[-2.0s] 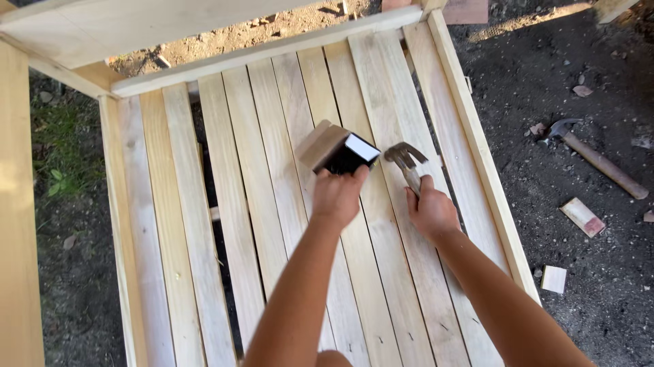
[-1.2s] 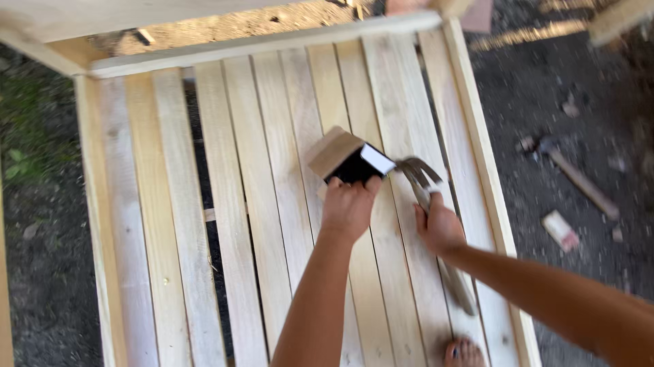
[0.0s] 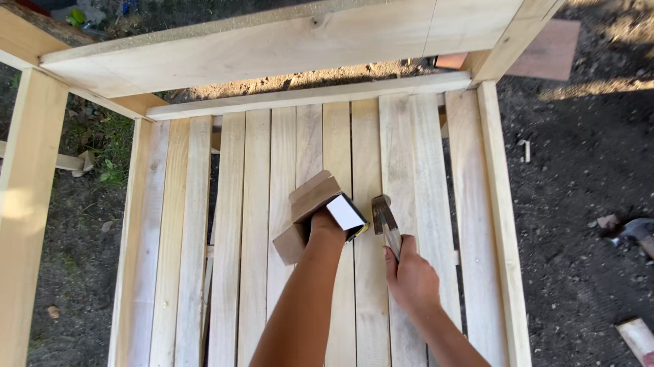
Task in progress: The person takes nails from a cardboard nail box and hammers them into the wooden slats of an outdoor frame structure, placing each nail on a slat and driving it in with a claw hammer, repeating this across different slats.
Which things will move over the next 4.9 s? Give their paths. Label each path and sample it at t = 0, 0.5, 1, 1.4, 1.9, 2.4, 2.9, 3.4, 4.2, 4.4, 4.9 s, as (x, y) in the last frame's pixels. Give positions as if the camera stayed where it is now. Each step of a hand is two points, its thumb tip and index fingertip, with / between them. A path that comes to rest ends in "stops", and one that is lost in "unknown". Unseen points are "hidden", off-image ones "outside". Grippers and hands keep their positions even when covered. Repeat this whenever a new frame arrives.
claw hammer with rusty head and wooden handle: (399, 250) (409, 254) (465, 293) (459, 272) (480, 281) (481, 282) (488, 297) (491, 315) (492, 333) (498, 334) (490, 339)
yellow and black cardboard nail box: (325, 216) (324, 209) (325, 237) stops
small dark nail: hidden hidden (377, 262) (407, 265) (407, 262) (416, 251) (437, 268) (432, 265) stops
left hand: (348, 208)/(340, 189) (336, 199)/(333, 185) (378, 250)/(375, 254) (404, 267)/(408, 260) (411, 267)/(410, 252) (415, 252)/(421, 247) (437, 266)/(435, 263) (433, 262)/(431, 262) (428, 262)/(426, 260) (426, 262)/(426, 255) (430, 265)/(427, 252)
right hand: (386, 250)/(401, 247) (393, 243)/(407, 238) (451, 291)/(453, 296) (447, 266)/(462, 266) (464, 260)/(473, 267) (467, 273)/(477, 275) (471, 288)/(484, 289) (479, 287)/(473, 294) (474, 317)/(481, 322) (478, 314)/(485, 325) (472, 328)/(485, 319)

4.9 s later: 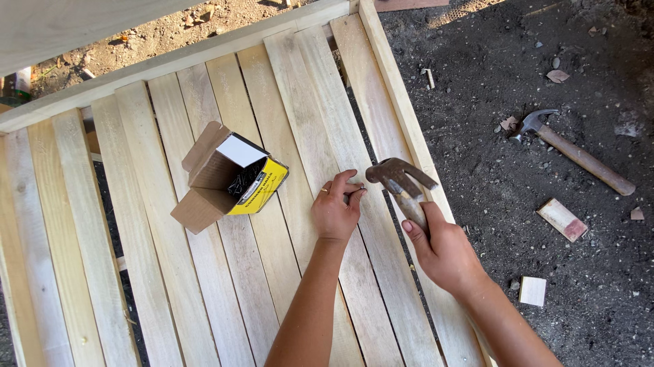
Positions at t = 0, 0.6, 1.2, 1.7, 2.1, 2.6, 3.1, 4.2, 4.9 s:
claw hammer with rusty head and wooden handle: (424, 229) (428, 226) (423, 228) (403, 211) (408, 200) (393, 217) (370, 223) (380, 187) (396, 198)
small dark nail: hidden hidden hidden hidden hidden hidden hidden (307, 201) (366, 195)
left hand: (361, 188)/(354, 175) (332, 165)/(338, 145) (348, 156)/(350, 128) (329, 161)/(334, 147) (246, 155)/(250, 147) (252, 138)/(247, 124) (252, 149)/(248, 142) (302, 198)/(286, 192) (367, 197)/(363, 196)
right hand: (406, 224)/(417, 215) (410, 223)/(421, 219) (406, 233)/(421, 226) (386, 208)/(396, 203) (393, 188)/(396, 201) (379, 209)/(385, 222) (353, 218)/(360, 233) (359, 182)/(376, 184) (374, 189)/(389, 180)

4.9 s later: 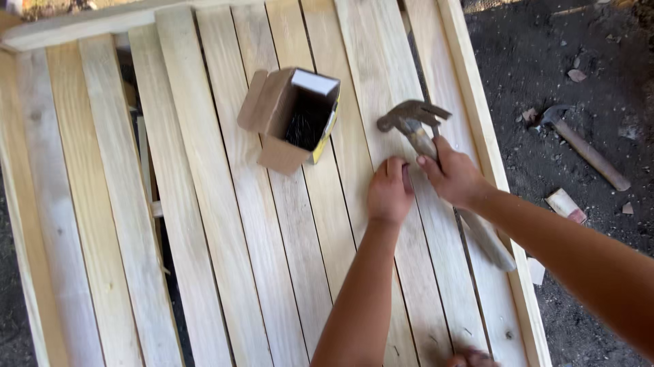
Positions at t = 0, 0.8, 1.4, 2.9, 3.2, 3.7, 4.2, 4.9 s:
claw hammer with rusty head and wooden handle: (439, 168) (422, 119) (438, 85) (404, 83) (411, 91) (427, 129) (420, 132) (418, 135)
small dark nail: (406, 165) (394, 162) (394, 139) (359, 145) (364, 182) (377, 186) (382, 183) (374, 158)
left hand: (406, 167)/(403, 165) (391, 163)/(390, 162) (391, 139)/(392, 138) (357, 148)/(356, 147) (361, 182)/(359, 181) (377, 186)/(373, 171) (380, 181)/(378, 183) (372, 159)/(370, 159)
right hand: (419, 158)/(431, 152) (409, 76)/(404, 92) (429, 38)/(425, 54) (386, 64)/(401, 68) (390, 63)/(404, 72) (403, 108)/(413, 119) (398, 123)/(413, 125) (400, 124)/(410, 126)

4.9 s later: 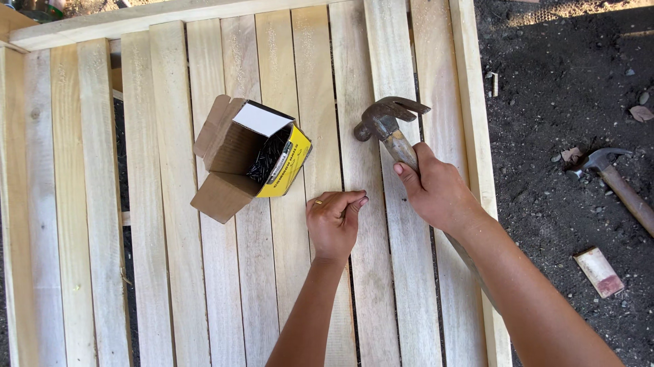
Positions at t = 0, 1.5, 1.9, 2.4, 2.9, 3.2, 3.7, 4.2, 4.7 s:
claw hammer with rusty head and wooden handle: (419, 178) (420, 226) (402, 204) (384, 225) (384, 235) (384, 234) (369, 219) (403, 216) (396, 239)
left hand: (364, 197)/(362, 197) (334, 202)/(333, 168) (272, 203)/(289, 204) (326, 138)/(330, 135) (309, 114)/(299, 110) (292, 175)/(269, 176) (302, 197)/(313, 187) (287, 205)/(316, 188) (325, 204)/(327, 195)
right hand: (398, 165)/(413, 166) (409, 228)/(423, 232) (378, 189)/(384, 194) (370, 208)/(384, 197) (368, 215)/(392, 199) (369, 214)/(388, 199) (333, 224)/(373, 211) (364, 226)/(409, 205) (369, 231)/(392, 214)

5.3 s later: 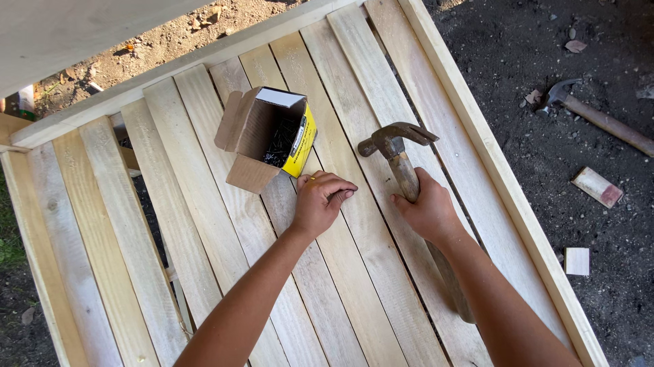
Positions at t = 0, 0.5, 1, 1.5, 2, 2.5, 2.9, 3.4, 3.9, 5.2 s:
claw hammer with rusty head and wooden handle: (419, 202) (417, 202) (418, 207) (412, 242) (414, 238) (403, 237) (409, 231) (400, 220) (373, 223) (375, 223)
left hand: (353, 191)/(355, 191) (351, 192)/(354, 193) (353, 198)/(353, 176) (354, 193)/(350, 170) (357, 191)/(352, 171) (357, 193)/(350, 167) (326, 192)/(335, 156) (257, 143)/(264, 134) (308, 111)/(307, 94) (318, 200)/(317, 195)
right hand: (392, 198)/(406, 182) (392, 198)/(406, 184) (393, 197)/(407, 202) (396, 247)/(409, 247) (393, 240)/(407, 236) (390, 240)/(404, 238) (390, 238)/(405, 235) (381, 216)/(395, 218) (355, 208)/(369, 215) (355, 204)/(369, 210)

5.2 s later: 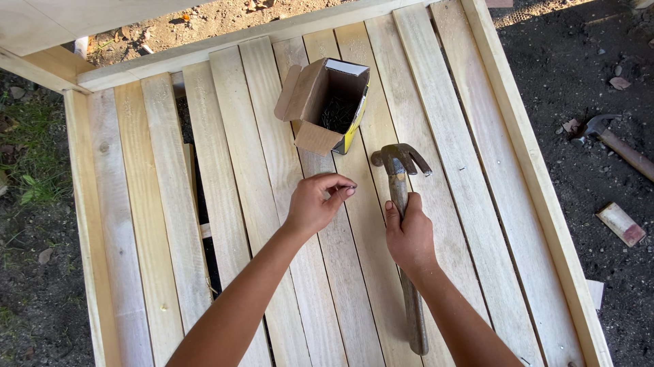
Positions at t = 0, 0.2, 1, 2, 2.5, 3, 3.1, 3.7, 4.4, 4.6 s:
claw hammer with rusty head and wooden handle: (405, 224) (408, 227) (411, 228) (398, 242) (401, 219) (396, 219) (396, 218) (398, 217) stops
small dark nail: hidden hidden hidden hidden hidden hidden hidden (307, 183) (327, 198) (329, 198)
left hand: (353, 192)/(352, 188) (357, 188)/(356, 184) (358, 191)/(356, 193) (322, 186)/(322, 178) (343, 104)/(349, 101) (349, 106)/(349, 104) (351, 104)/(351, 101) (302, 180)/(302, 181) (326, 197)/(324, 197) (328, 197)/(326, 197)
right hand: (388, 202)/(400, 211) (392, 204)/(403, 211) (396, 203)/(402, 212) (388, 237)/(403, 233) (382, 198)/(397, 206) (379, 196)/(393, 203) (379, 196)/(393, 202) (379, 194)/(392, 201) (384, 202)/(396, 208) (383, 200)/(395, 208)

